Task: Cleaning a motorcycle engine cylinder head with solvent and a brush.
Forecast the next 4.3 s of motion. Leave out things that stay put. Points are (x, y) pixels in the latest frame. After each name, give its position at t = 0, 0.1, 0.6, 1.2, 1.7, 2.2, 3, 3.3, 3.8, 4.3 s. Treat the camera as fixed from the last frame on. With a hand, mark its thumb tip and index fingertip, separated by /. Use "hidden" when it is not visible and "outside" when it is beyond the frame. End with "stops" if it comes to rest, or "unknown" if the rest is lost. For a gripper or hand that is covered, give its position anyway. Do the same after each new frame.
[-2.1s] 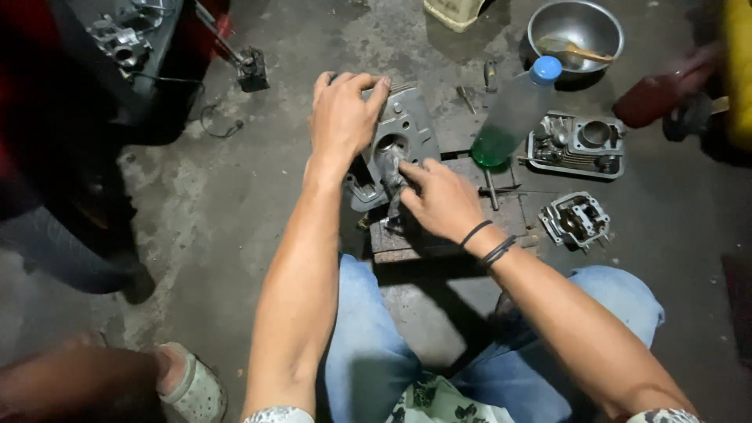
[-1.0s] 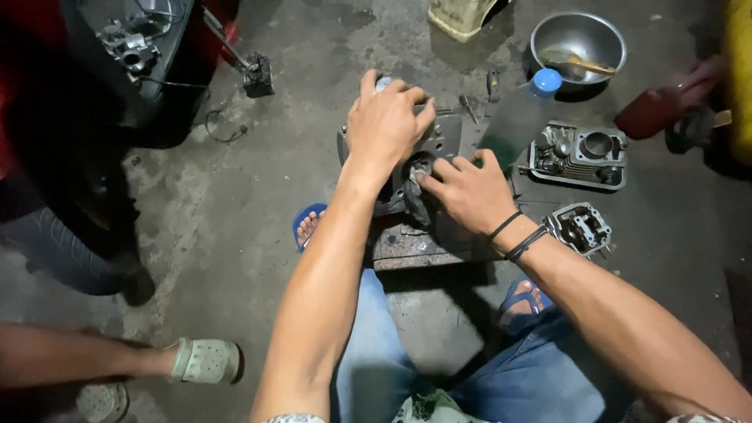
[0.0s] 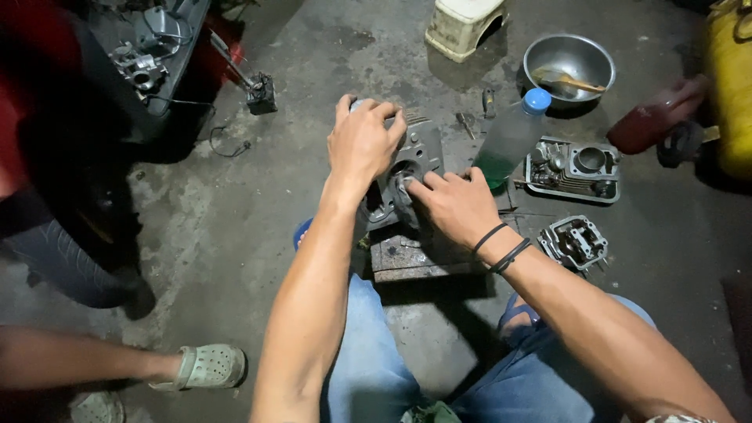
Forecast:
left hand: (398, 116)/(396, 120) (399, 117)/(398, 119) (399, 115)/(396, 120) (420, 118)/(409, 123) (422, 120)/(409, 125) (403, 120)/(401, 122) (414, 119)/(409, 121) stops
right hand: (428, 197)/(413, 181) (426, 196)/(410, 184) (419, 201)/(409, 186) (418, 213)/(415, 195) (429, 210)/(432, 199) (441, 207)/(416, 195) (444, 209)/(417, 193) (419, 231)/(409, 194) (406, 230)/(406, 205) (409, 233)/(405, 201)

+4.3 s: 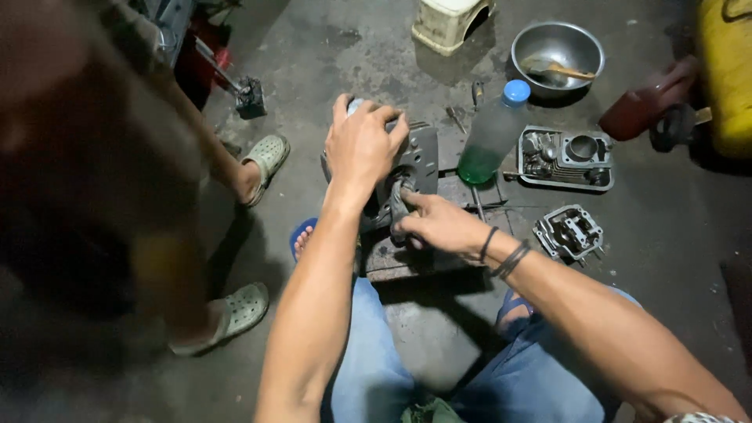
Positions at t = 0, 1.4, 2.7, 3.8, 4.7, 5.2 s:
left hand: (401, 119)/(396, 121) (398, 120)/(395, 121) (396, 116)/(393, 118) (384, 120)/(383, 121) (384, 119)/(383, 119) (396, 122)/(393, 122)
right hand: (404, 230)/(400, 198) (436, 204)/(406, 191) (405, 213)/(399, 191) (415, 211)/(402, 191) (418, 210)/(407, 192) (424, 205)/(406, 192)

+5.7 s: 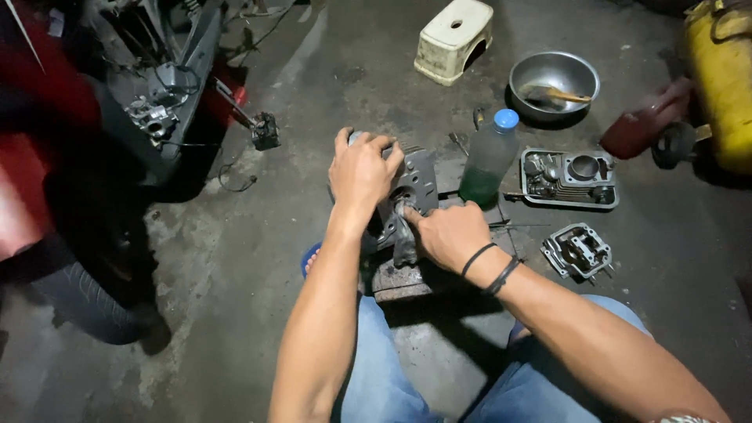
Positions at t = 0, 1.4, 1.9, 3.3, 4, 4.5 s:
dirty gray rag: (403, 235) (412, 230) (415, 224) stops
right hand: (435, 226)/(409, 211) (448, 231)/(418, 203) (453, 216)/(419, 194) (456, 217)/(422, 198) (456, 228)/(425, 207) (452, 221)/(421, 198)

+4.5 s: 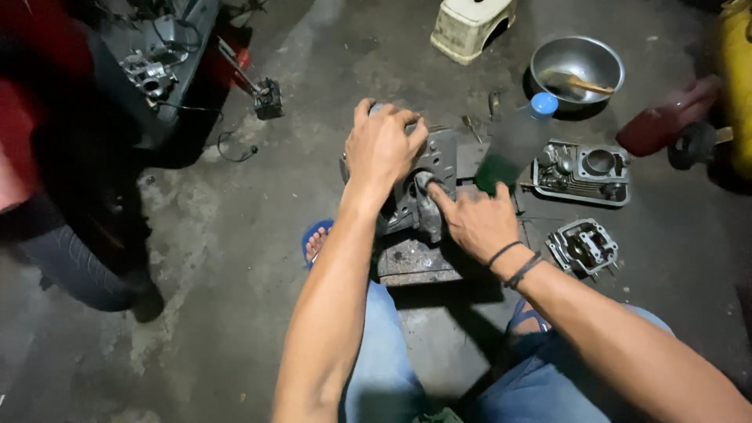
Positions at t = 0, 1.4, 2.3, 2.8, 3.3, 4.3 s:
gray metal cylinder head: (409, 179) (402, 173) (386, 187) (371, 186) (358, 177) (397, 176)
dirty gray rag: (427, 207) (386, 208) (447, 123) (415, 135) (402, 125) (478, 111)
left hand: (421, 124)/(417, 127) (392, 119)/(392, 121) (385, 135)/(388, 131) (339, 159)/(334, 125) (341, 178)/(309, 140) (354, 162)/(355, 156)
right hand: (461, 209)/(431, 183) (394, 235)/(395, 201) (419, 171)/(453, 128) (393, 165)/(417, 157) (382, 143)/(400, 133) (440, 135)/(459, 122)

